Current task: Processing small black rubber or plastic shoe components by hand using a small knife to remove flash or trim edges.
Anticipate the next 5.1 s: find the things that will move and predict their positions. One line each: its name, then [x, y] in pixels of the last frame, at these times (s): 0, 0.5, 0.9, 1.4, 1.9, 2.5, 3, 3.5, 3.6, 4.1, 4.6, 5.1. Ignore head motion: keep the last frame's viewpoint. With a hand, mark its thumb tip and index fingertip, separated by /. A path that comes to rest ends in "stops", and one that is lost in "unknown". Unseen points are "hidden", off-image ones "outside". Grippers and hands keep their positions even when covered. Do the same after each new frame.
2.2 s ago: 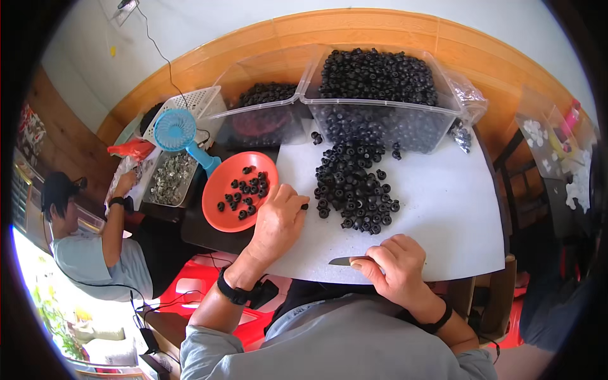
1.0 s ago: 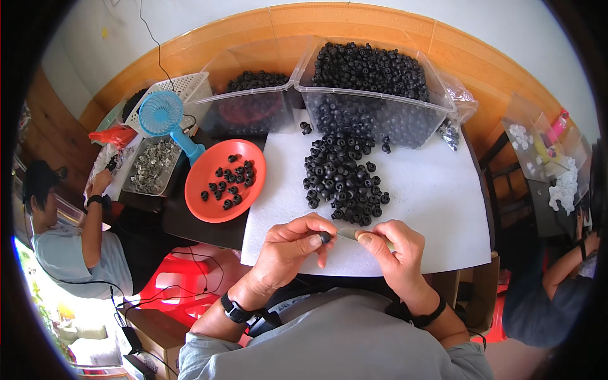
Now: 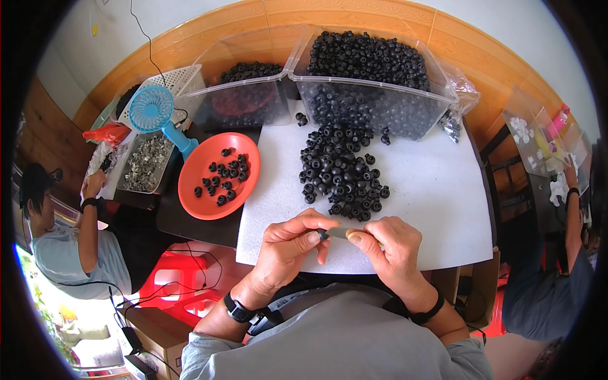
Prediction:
small trimming knife: [347, 234] [346, 234] [338, 248] [341, 241] [372, 235] [366, 225] [359, 228] [357, 231] stops
small black shoe component: [334, 210] [334, 210] [334, 210] [334, 210] [334, 208] [335, 224] [334, 232] [335, 232] [336, 232] [334, 230] [334, 235] [335, 235]
left hand: [319, 234]/[333, 224] [318, 233]/[333, 227] [323, 234]/[337, 228] [237, 187]/[240, 170] [326, 214]/[330, 203] [328, 228]/[335, 217] [329, 234]/[338, 225] [324, 228]/[341, 221] [328, 230]/[344, 220] [325, 227]/[343, 218] [329, 236]/[343, 223] [331, 239]/[346, 222]
right hand: [349, 233]/[368, 238] [347, 235]/[366, 238] [340, 246]/[360, 245] [347, 240]/[365, 239] [379, 239]/[383, 235] [377, 229]/[380, 225] [360, 230]/[373, 230] stops

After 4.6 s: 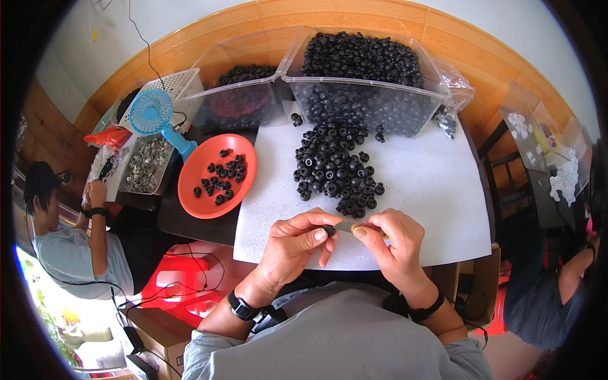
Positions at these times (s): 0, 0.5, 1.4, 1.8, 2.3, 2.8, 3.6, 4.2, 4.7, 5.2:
small trimming knife: [351, 227] [350, 229] [344, 242] [341, 245] [340, 246] [343, 242] [346, 230] [343, 231] [340, 236] [337, 242]
small black shoe component: [328, 231] [329, 231] [250, 194] hidden hidden hidden hidden hidden hidden hidden
small black shoe component: [305, 196] [305, 196] [305, 196] [306, 193] [301, 203] [297, 197] [322, 230] [321, 232] [321, 234] [226, 189]
left hand: [324, 232]/[338, 220] [326, 236]/[341, 219] [249, 205]/[254, 186] [300, 202]/[299, 191] [291, 205]/[294, 198] [291, 204]/[295, 192] [318, 234]/[332, 221] [318, 236]/[332, 222] [320, 235]/[334, 225] [230, 194]/[236, 180]
right hand: [355, 227]/[368, 229] [354, 228]/[368, 231] [344, 243]/[363, 239] [342, 244]/[362, 241] [342, 247]/[360, 241] [346, 243]/[363, 240] [349, 228]/[364, 234] [346, 231]/[363, 234] [342, 235]/[361, 236] [339, 243]/[359, 240]

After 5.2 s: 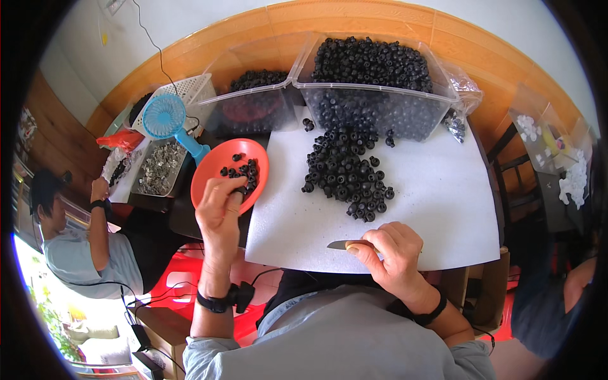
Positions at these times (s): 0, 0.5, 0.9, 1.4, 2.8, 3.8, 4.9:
small trimming knife: [347, 245] [344, 248] [343, 248] [347, 246] [355, 233] stops
small black shoe component: [308, 188] [308, 185] [308, 206] [316, 207] [330, 233] stops
left hand: [242, 197]/[248, 184] [306, 196]/[309, 180] [304, 208]/[307, 199] [314, 212]/[319, 201] [329, 236]/[342, 225] stops
right hand: [348, 246]/[369, 244] [347, 250]/[366, 246] [346, 250]/[364, 245] [348, 249]/[367, 245] [360, 233]/[374, 236] stops

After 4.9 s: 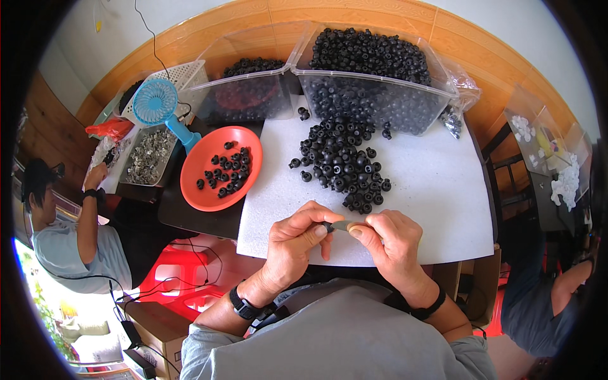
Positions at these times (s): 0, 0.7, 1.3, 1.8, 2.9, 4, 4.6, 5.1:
small trimming knife: [349, 226] [345, 233] [347, 236] [341, 242] [339, 246] [340, 245] stops
small black shoe component: [327, 227] [328, 229] [314, 224] [246, 171] hidden hidden hidden hidden
small black shoe component: hidden hidden hidden hidden hidden [308, 191] [294, 198] hidden
left hand: [324, 228]/[338, 220] [325, 229]/[338, 223] [307, 224]/[320, 213] [244, 179]/[248, 162] [277, 181]/[283, 172] [295, 223]/[311, 192] [288, 206]/[294, 193] [288, 207]/[293, 194]
right hand: [351, 227]/[368, 228] [348, 234]/[367, 234] [346, 238]/[368, 237] [343, 243]/[364, 240] [343, 247]/[361, 244] [345, 246]/[362, 241] stops

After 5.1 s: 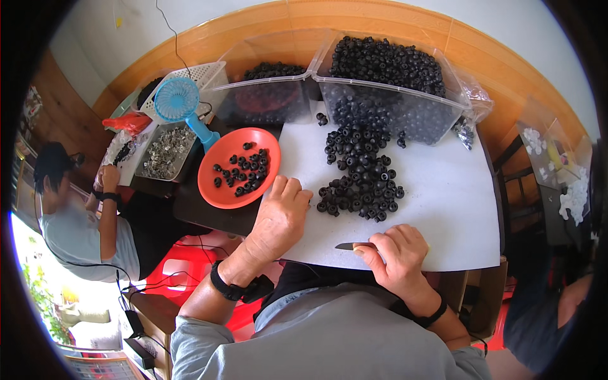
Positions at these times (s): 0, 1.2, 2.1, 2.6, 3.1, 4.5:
small trimming knife: [354, 246] [366, 228] [363, 229] [363, 230] [360, 231] [363, 240]
left hand: [304, 208]/[309, 197] [339, 233]/[353, 219] [338, 233]/[351, 219] [338, 234]/[353, 218] [337, 234]/[351, 222] [306, 212]/[314, 201]
right hand: [357, 246]/[375, 244] [369, 229]/[386, 234] [367, 229]/[384, 235] [366, 230]/[383, 236] [363, 232]/[382, 234] [381, 245]/[372, 235]

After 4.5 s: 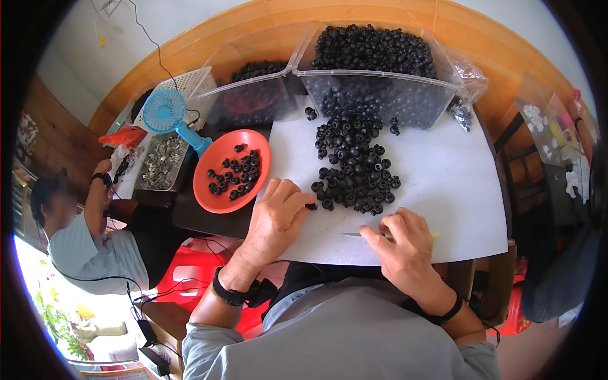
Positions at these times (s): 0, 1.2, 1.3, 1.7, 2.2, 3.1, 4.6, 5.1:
small trimming knife: [361, 235] [368, 224] [365, 225] [361, 222] [358, 221] [358, 220] [355, 221] [348, 235]
small black shoe component: [311, 206] [318, 217] [318, 217] [333, 221] [336, 225] stops
left hand: [302, 210]/[308, 198] [315, 222]/[319, 209] [315, 222]/[321, 210] [327, 224]/[341, 210] [332, 227]/[346, 213] [334, 227]/[348, 210] [336, 229]/[350, 216] [333, 224]/[347, 212]
right hand: [380, 239]/[369, 229] [370, 228]/[378, 225] [369, 227]/[378, 225] [361, 221]/[378, 224] [359, 220]/[377, 223] [361, 219]/[376, 223] [357, 221]/[374, 223] [349, 233]/[369, 234]

